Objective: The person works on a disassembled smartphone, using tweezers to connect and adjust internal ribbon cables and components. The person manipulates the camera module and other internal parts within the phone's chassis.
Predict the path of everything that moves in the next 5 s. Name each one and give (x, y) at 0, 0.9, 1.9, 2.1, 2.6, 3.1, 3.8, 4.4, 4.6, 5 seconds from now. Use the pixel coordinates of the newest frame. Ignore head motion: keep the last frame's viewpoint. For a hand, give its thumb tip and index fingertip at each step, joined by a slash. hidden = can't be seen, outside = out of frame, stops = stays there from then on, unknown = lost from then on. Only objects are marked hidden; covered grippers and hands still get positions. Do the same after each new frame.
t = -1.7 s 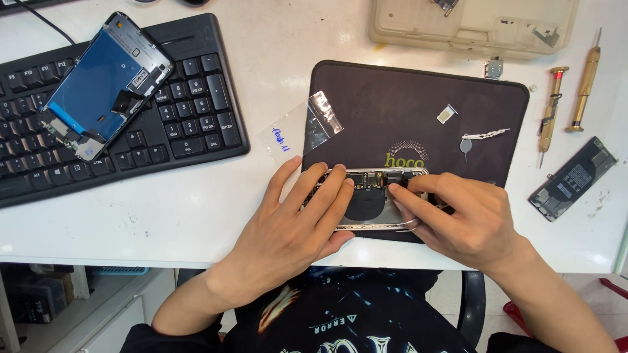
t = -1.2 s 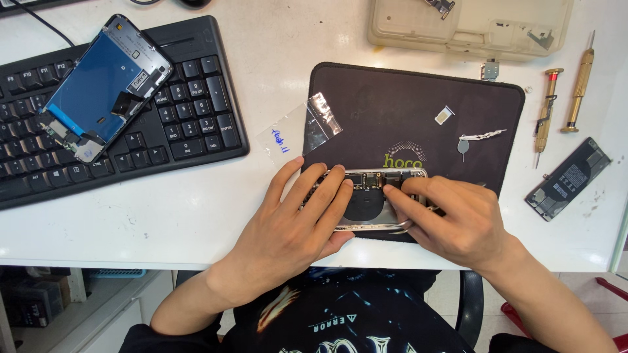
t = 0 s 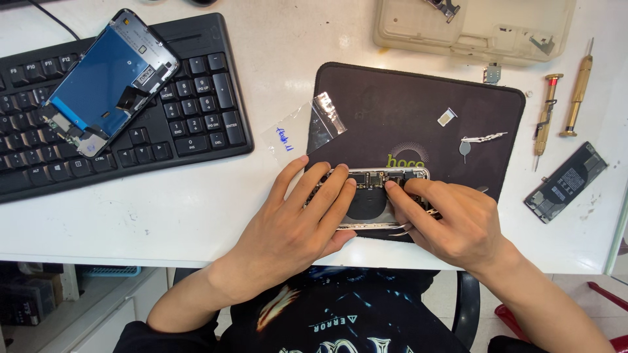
curved metal tweezers: (432, 215) (435, 212) (438, 220) (437, 219) (434, 219) (435, 217) (433, 220) (453, 215) (443, 206) (445, 201)
right hand: (395, 202)/(387, 185) (405, 210)/(394, 191) (395, 204)/(389, 194) (391, 206)/(384, 193) (396, 202)/(392, 186) (394, 204)/(391, 187) (392, 203)/(396, 198) (404, 213)/(393, 191) (399, 208)/(387, 186) (400, 198)/(394, 179)

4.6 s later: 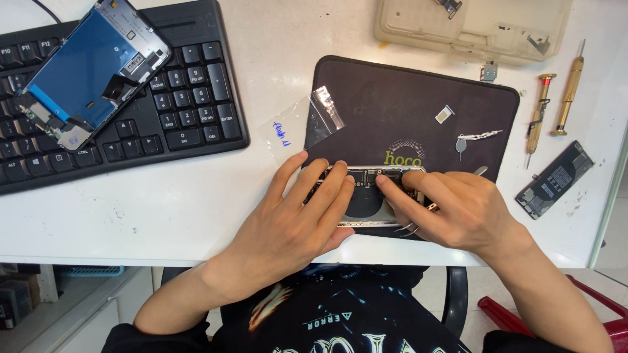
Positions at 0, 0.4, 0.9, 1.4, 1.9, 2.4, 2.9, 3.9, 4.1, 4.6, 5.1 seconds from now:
curved metal tweezers: (438, 204) (440, 199) (439, 189) (439, 183) (437, 187) (441, 186) (442, 181) (451, 188) (448, 189) (457, 182) (477, 141)
left hand: (350, 237)/(345, 181) (352, 236)/(346, 182) (349, 238)/(347, 183) (347, 235)/(346, 182) (347, 236)/(347, 182) (343, 238)/(346, 186) (345, 237)/(345, 185) (349, 236)/(347, 182) (349, 237)/(346, 182) (347, 234)/(340, 201) (339, 247)/(356, 190)
right hand: (393, 206)/(383, 183) (394, 196)/(390, 176) (398, 187)/(390, 174) (404, 184)/(394, 174) (401, 190)/(395, 177) (403, 190)/(394, 177) (406, 185)/(395, 178) (415, 195)/(401, 184) (409, 193)/(394, 181) (412, 184)/(400, 165) (452, 143)/(448, 116)

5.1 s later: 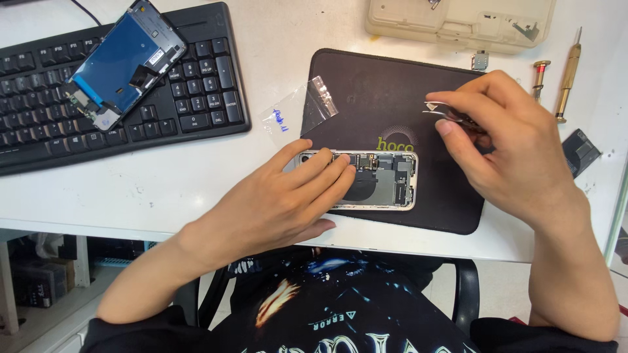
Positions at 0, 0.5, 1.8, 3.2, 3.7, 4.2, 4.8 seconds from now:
curved metal tweezers: (465, 120) (440, 133) (387, 177) (383, 172) (383, 172) (381, 177) (382, 177)
left hand: (333, 227)/(348, 170) (374, 251)/(362, 175) (397, 258)/(355, 195) (392, 258)/(360, 183) stops
right hand: (441, 124)/(435, 97) (415, 136)/(411, 112) (363, 181)/(339, 163) (368, 177)/(357, 161) (372, 178)/(358, 161) (372, 188)/(358, 166) (372, 185)/(358, 165)

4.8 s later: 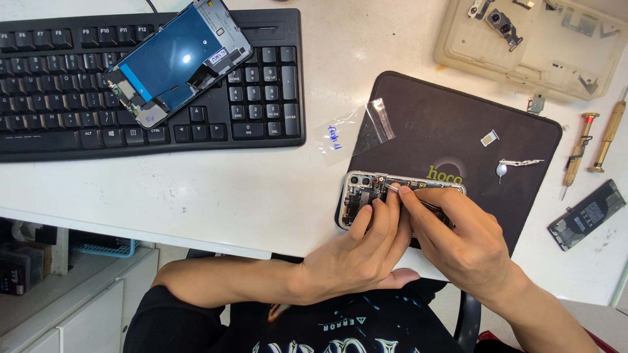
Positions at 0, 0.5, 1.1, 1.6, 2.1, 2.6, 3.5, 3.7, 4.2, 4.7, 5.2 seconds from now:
left hand: (418, 280)/(392, 207) (418, 281)/(393, 206) (418, 280)/(394, 205) (420, 278)/(391, 205) (420, 280)/(390, 203) (423, 275)/(392, 203) (364, 219)/(365, 186) (363, 221)/(366, 189) (358, 216)/(369, 194) (358, 191)/(357, 185) (352, 198)/(342, 190)

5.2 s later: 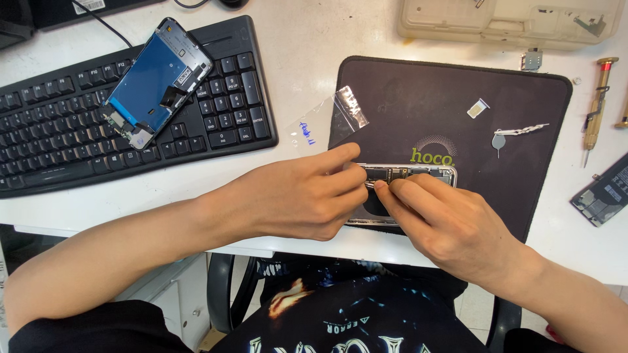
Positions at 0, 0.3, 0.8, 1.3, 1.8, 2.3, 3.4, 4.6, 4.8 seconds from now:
left hand: (330, 196)/(320, 189) (330, 195)/(320, 189) (326, 182)/(334, 171) (321, 191)/(328, 180) (330, 202)/(331, 186) (323, 197)/(326, 188) (337, 188)/(345, 176) (338, 191)/(343, 178) (341, 201)/(339, 178)

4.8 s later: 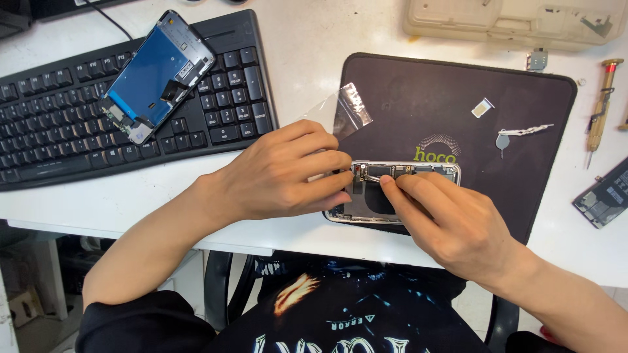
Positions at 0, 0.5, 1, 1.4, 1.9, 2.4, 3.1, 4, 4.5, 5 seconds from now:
curved metal tweezers: (408, 191) (402, 191) (398, 196) (398, 197) (396, 201) (399, 197) (412, 185) stops
left hand: (347, 202)/(346, 178) (343, 193)/(343, 176) (343, 192)/(345, 176) (339, 183)/(342, 173) (336, 182)/(347, 172) (339, 183)/(346, 172) (340, 181)/(350, 170) (337, 180)/(348, 171) stops
right hand: (407, 201)/(387, 176) (398, 200)/(382, 179) (395, 203)/(378, 181) (394, 203)/(377, 180) (390, 201)/(377, 184) (396, 203)/(380, 180) (404, 203)/(395, 178) (405, 195)/(392, 173) stops

